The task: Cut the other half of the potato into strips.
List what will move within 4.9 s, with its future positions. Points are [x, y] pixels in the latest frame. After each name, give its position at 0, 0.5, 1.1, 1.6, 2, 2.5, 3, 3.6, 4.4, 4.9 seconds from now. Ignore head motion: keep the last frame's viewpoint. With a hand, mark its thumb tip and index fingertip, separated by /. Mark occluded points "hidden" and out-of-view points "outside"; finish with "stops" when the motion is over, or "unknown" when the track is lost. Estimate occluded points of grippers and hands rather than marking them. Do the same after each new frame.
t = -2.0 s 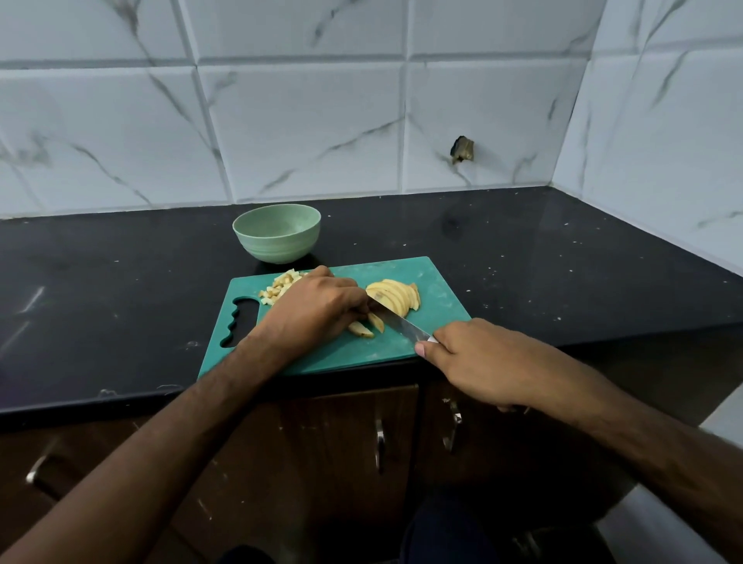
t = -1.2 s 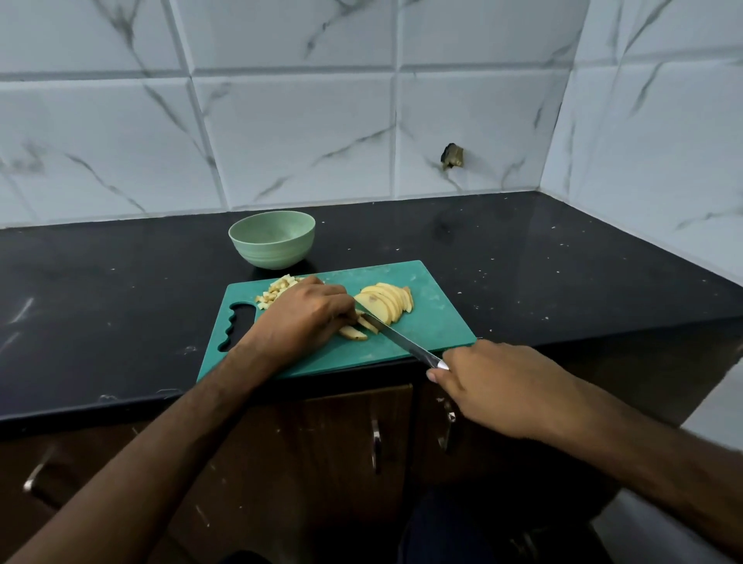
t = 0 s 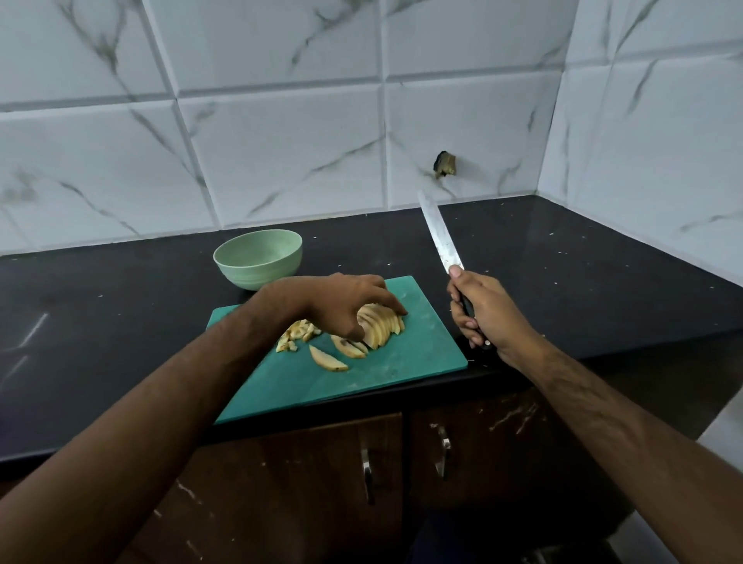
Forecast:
long kitchen knife with black handle: [450, 257] [448, 260] [446, 259] [446, 260] [441, 263] [441, 264] [417, 303] [397, 367] [398, 378] [415, 367]
stack of potato slices: [380, 322] [383, 310] [392, 303] [380, 302] stops
narrow potato slice: [327, 359] [327, 359] [327, 359] [327, 359] [332, 355] [360, 335] [364, 345] [357, 356] stops
potato slice with dark spot: [348, 345] [348, 345] [348, 345] [348, 345] [348, 346] [369, 324] stops
left hand: [362, 335]/[405, 311] [373, 322]/[385, 295] [385, 310]/[396, 282] [351, 305]/[367, 297] [326, 350]/[347, 329] [359, 333]/[364, 322] [350, 335]/[365, 333] [350, 351]/[353, 344] stops
right hand: [454, 266]/[456, 301] [448, 269]/[454, 303] [447, 269]/[453, 303] [447, 271]/[455, 303] [442, 273]/[450, 306] [441, 275]/[449, 307] [419, 312]/[440, 340] [395, 376]/[425, 405] [394, 386]/[425, 411] [414, 370]/[449, 392]

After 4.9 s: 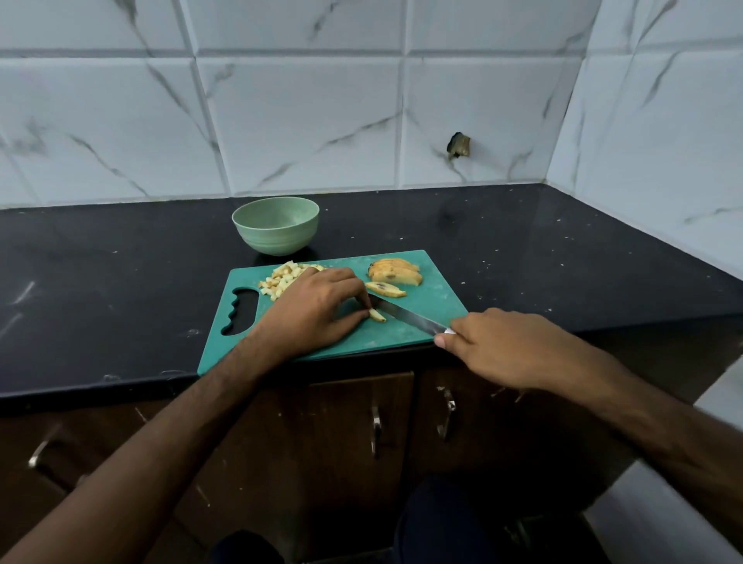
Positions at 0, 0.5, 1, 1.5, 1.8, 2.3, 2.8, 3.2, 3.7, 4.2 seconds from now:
long kitchen knife with black handle: [433, 327] [433, 318] [431, 328] [427, 331] [429, 320] [418, 317] [414, 319] [402, 325] [399, 328] [394, 328]
narrow potato slice: [376, 314] [372, 307] [373, 309] [370, 310] [369, 310] [370, 310] [369, 311] [363, 314] [361, 316] [357, 316]
left hand: [368, 311]/[366, 305] [369, 315]/[368, 301] [368, 314]/[364, 309] [363, 315]/[365, 309] [363, 314]/[363, 305] [362, 318]/[358, 314] [358, 320]/[359, 313] [357, 319]/[348, 303] stops
right hand: [432, 329]/[464, 352] [435, 321]/[464, 350] [429, 334]/[462, 356] [426, 336]/[458, 361] [432, 325]/[462, 352] [421, 322]/[451, 349] [414, 324]/[442, 350] [401, 328]/[428, 351] [399, 331]/[424, 353] [391, 331]/[421, 357]

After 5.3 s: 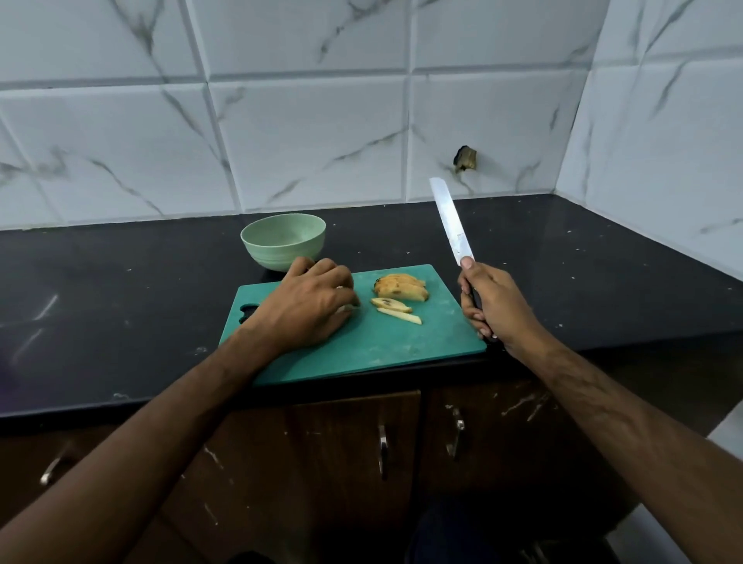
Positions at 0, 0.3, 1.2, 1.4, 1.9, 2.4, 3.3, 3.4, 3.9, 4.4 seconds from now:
long kitchen knife with black handle: [461, 248] [462, 249] [439, 276] [432, 328] [425, 353] [416, 350] [404, 354] [401, 354] [395, 359] [395, 363]
pale potato strip: [399, 315] [391, 319] [368, 331] [366, 333] [363, 337] [361, 337] [355, 339] [354, 340] [347, 343] [345, 344]
left hand: [353, 307]/[353, 303] [402, 313]/[427, 313] [351, 336]/[363, 327] [346, 337]/[370, 323] [350, 339]/[370, 326] [351, 339]/[362, 331] [352, 339]/[355, 336] [351, 341]/[354, 338] [351, 341]/[348, 340] [350, 341]/[345, 340]
right hand: [465, 257]/[464, 292] [464, 258]/[465, 293] [442, 281]/[459, 314] [436, 332]/[462, 364] [426, 357]/[455, 386] [418, 354]/[447, 383] [406, 360]/[434, 390] [401, 359]/[428, 389] [395, 364]/[422, 390] [395, 369]/[426, 401]

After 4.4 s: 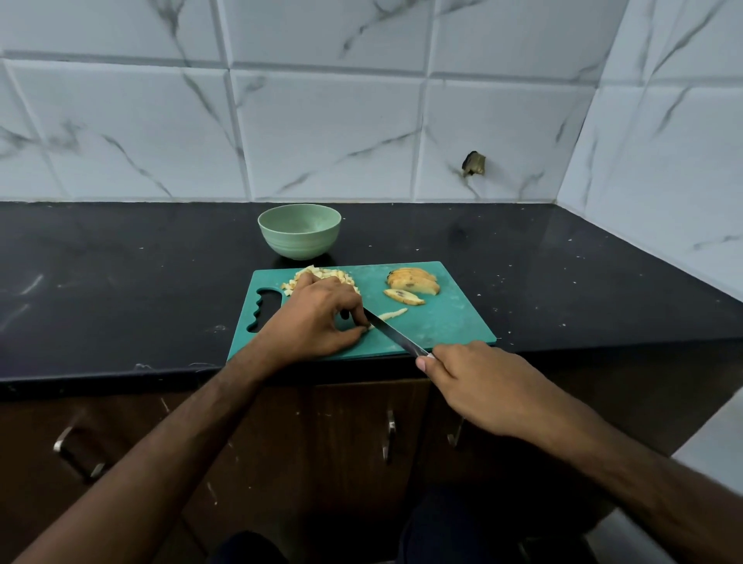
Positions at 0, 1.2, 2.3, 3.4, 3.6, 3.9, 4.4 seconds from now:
long kitchen knife with black handle: [413, 348] [473, 244] [473, 247] [447, 336] [438, 327] [439, 335] [433, 334]
potato slice with dark spot: [404, 297] [404, 297] [396, 315] [395, 316] [394, 317] [389, 319] [387, 319]
left hand: [367, 327]/[362, 325] [374, 313]/[389, 307] [391, 319]/[385, 314] [378, 322]/[390, 316] [379, 321]/[390, 317] [379, 322]/[390, 315] [378, 324]/[384, 318]
right hand: [413, 353]/[442, 385] [477, 254]/[475, 286] [473, 257]/[474, 287] [448, 345]/[476, 371] [436, 331]/[463, 357] [438, 343]/[466, 368] [435, 338]/[461, 365]

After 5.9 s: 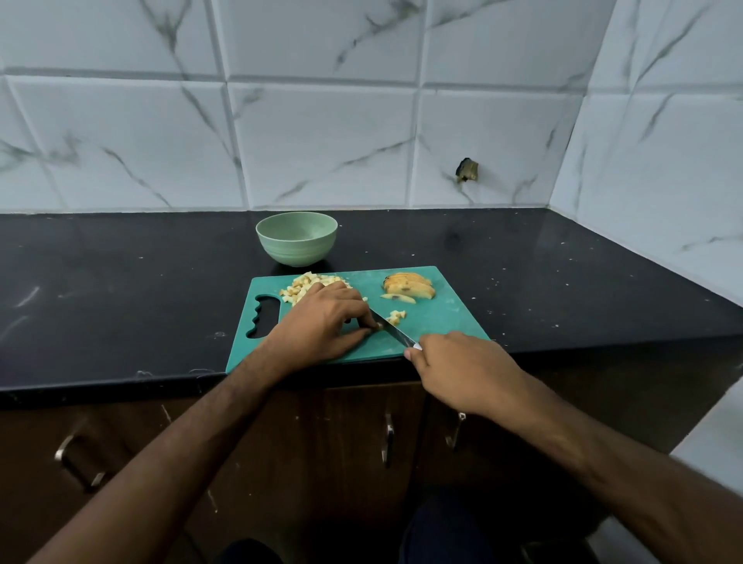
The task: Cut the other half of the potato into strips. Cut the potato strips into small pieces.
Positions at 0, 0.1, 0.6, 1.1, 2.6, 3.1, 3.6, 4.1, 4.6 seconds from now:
long kitchen knife with black handle: [404, 338] [407, 332] [403, 343] [464, 268] [463, 251] [438, 287] [452, 331] [452, 320] [465, 328]
thin potato sliver with skin: [401, 298] [401, 298] [401, 298] [401, 298] [396, 311] stops
left hand: [372, 331]/[373, 326] [371, 330]/[371, 323] [373, 328]/[361, 316] [384, 325]/[414, 313] [398, 310]/[395, 299] [390, 313]/[389, 302] [397, 307]/[379, 311] stops
right hand: [404, 345]/[423, 364] [408, 336]/[431, 361] [400, 348]/[422, 369] [466, 274]/[478, 305] [462, 261]/[463, 289] [441, 290]/[456, 322] [455, 337]/[485, 363] [454, 321]/[478, 347] [472, 327]/[511, 350]

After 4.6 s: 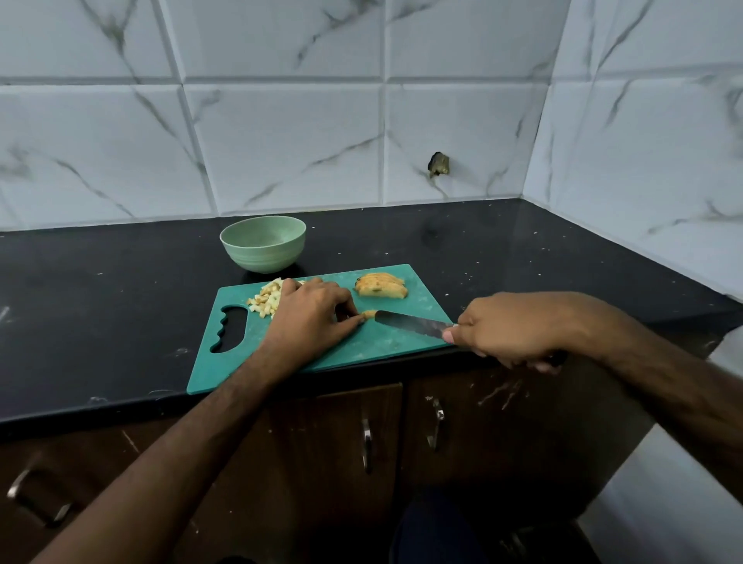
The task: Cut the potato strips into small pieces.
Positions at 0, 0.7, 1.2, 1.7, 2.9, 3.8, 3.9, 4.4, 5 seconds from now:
long kitchen knife with black handle: [434, 329] [429, 334] [402, 332] [421, 333] [416, 301] [441, 241] [441, 241] [443, 241] [419, 283]
half-moon potato slice: hidden hidden hidden hidden hidden [386, 291] [390, 291] [386, 301] [371, 326]
left hand: [367, 313]/[350, 316] [366, 313]/[351, 314] [356, 315]/[341, 318] [355, 313]/[339, 315] [340, 318]/[360, 306] [359, 287]/[366, 284] [370, 290]/[372, 285] [369, 304]/[369, 295] [359, 327]/[363, 315]
right hand: [441, 327]/[481, 348] [437, 335]/[476, 358] [405, 333]/[436, 359] [424, 334]/[464, 357] [416, 307]/[440, 336] [442, 251]/[441, 282] [442, 251]/[441, 282] [444, 251]/[444, 280] [420, 290]/[439, 317]

